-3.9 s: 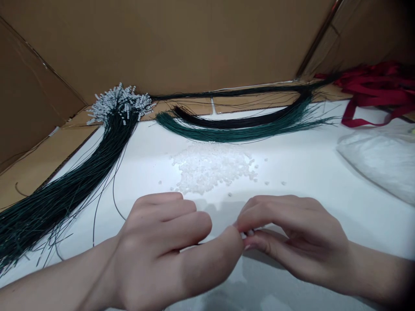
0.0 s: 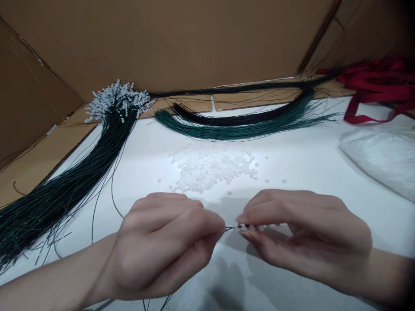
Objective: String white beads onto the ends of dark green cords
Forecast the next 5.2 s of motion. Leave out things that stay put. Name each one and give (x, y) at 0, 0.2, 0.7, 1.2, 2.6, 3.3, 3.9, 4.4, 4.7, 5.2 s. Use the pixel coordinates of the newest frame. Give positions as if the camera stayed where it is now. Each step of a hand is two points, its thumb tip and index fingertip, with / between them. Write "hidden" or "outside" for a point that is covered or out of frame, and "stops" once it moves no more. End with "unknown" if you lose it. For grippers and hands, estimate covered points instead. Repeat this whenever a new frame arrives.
dark green cords strung with white beads: (240, 227) (240, 227) (241, 230) (240, 226) (232, 215) (231, 213) (230, 218) stops
left hand: (205, 224)/(223, 236) (206, 224)/(225, 235) (212, 230)/(231, 236) (218, 231)/(224, 235) (212, 223)/(232, 212) (213, 218)/(222, 219) (214, 225)/(222, 226) (209, 226)/(218, 229) (210, 224)/(219, 226) (212, 226)/(220, 230)
right hand: (243, 229)/(246, 235) (243, 230)/(246, 232) (243, 230)/(246, 236) (243, 228)/(244, 234) (234, 221)/(230, 218) (235, 214)/(231, 219) (232, 222)/(229, 223) (234, 227)/(230, 225) stops

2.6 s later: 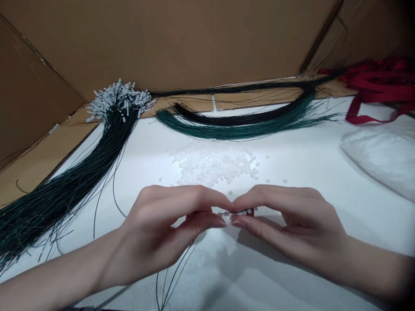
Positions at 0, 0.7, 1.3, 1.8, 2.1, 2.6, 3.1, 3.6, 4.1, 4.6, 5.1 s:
left hand: (213, 221)/(234, 210) (215, 216)/(224, 217) (215, 223)/(224, 224) (211, 224)/(219, 227) (212, 221)/(220, 224) (213, 224)/(222, 227) (212, 222)/(220, 226) (213, 221)/(222, 225) (215, 220)/(222, 224) (215, 221)/(227, 220) (218, 222)/(224, 225)

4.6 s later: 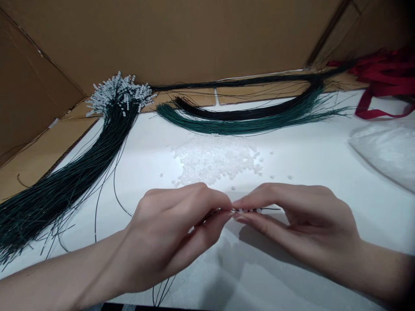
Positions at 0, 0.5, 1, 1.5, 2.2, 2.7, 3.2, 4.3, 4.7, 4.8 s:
dark green cords strung with white beads: (237, 211) (236, 212) (237, 213) (237, 210) (237, 202) (232, 209) (234, 211) (233, 219) stops
left hand: (219, 217)/(232, 216) (222, 218)/(229, 222) (224, 219)/(231, 219) (221, 216)/(228, 215) (215, 221)/(218, 209) (215, 217)/(216, 224) (219, 220)/(235, 210) (220, 221)/(229, 225) (220, 225)/(228, 230) (218, 224)/(230, 230)
right hand: (238, 217)/(238, 219) (240, 216)/(235, 219) (239, 214)/(233, 218) (240, 213)/(240, 214) (247, 210)/(248, 211) (243, 211)/(242, 215) (243, 210)/(239, 212) (242, 224)/(234, 226) (241, 221)/(237, 225) (241, 220)/(238, 227)

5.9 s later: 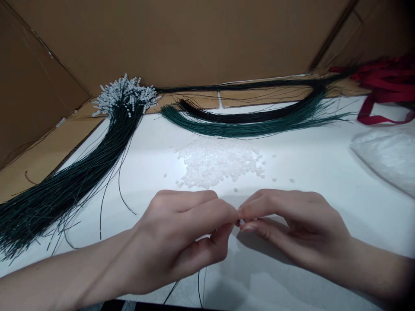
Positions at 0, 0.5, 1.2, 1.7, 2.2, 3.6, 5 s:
dark green cords strung with white beads: (239, 222) (237, 219) (240, 216) (239, 215) (240, 216) (237, 206) (232, 222)
left hand: (222, 224)/(232, 231) (220, 225)/(232, 230) (224, 223)/(230, 229) (227, 219)/(235, 217) (229, 220)/(239, 219) (219, 215)/(229, 205) (229, 226)/(236, 227)
right hand: (245, 221)/(242, 228) (244, 221)/(238, 226) (240, 221)/(239, 217) (247, 219)/(244, 219) (246, 219)/(244, 221) (248, 211)/(248, 213) (250, 227)/(248, 236)

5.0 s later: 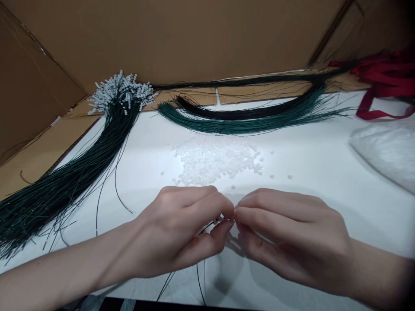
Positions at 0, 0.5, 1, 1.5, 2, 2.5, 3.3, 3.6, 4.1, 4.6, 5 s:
dark green cords strung with white beads: (227, 219) (231, 218) (216, 218) (218, 213) (231, 214) (233, 215) (232, 214) (230, 212) (231, 215) stops
left hand: (224, 223)/(231, 224) (224, 223)/(231, 222) (221, 221)/(228, 221) (221, 216)/(230, 219) (221, 215)/(232, 221) (219, 216)/(228, 219) (223, 217)/(232, 212) (223, 221)/(228, 209) (225, 218)/(230, 216) (223, 218)/(231, 215) (225, 220)/(231, 219)
right hand: (245, 224)/(242, 234) (247, 223)/(242, 233) (247, 219)/(238, 223) (240, 220)/(234, 216) (241, 220)/(235, 220) (242, 220)/(236, 221) (240, 220)/(236, 221) (244, 219)/(236, 219) (245, 220)/(234, 221) (243, 216)/(233, 218) (246, 216)/(234, 217)

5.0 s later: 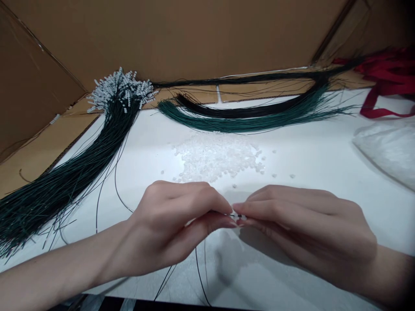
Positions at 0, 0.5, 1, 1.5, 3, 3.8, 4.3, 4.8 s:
dark green cords strung with white beads: (235, 216) (237, 218) (236, 219) (234, 220) (229, 205) (225, 204) (224, 202) (224, 200)
left hand: (228, 221)/(235, 220) (222, 223)/(236, 222) (224, 223)/(237, 224) (227, 226)/(238, 219) (212, 218)/(203, 230) (201, 203)/(204, 213) (202, 199)/(207, 204) (205, 200)/(210, 203)
right hand: (250, 216)/(237, 218) (253, 219)/(238, 221) (255, 219)/(237, 221) (253, 218)/(237, 221) (247, 210)/(245, 214) (245, 216)/(241, 219) (246, 210)/(243, 217) (245, 209)/(243, 216)

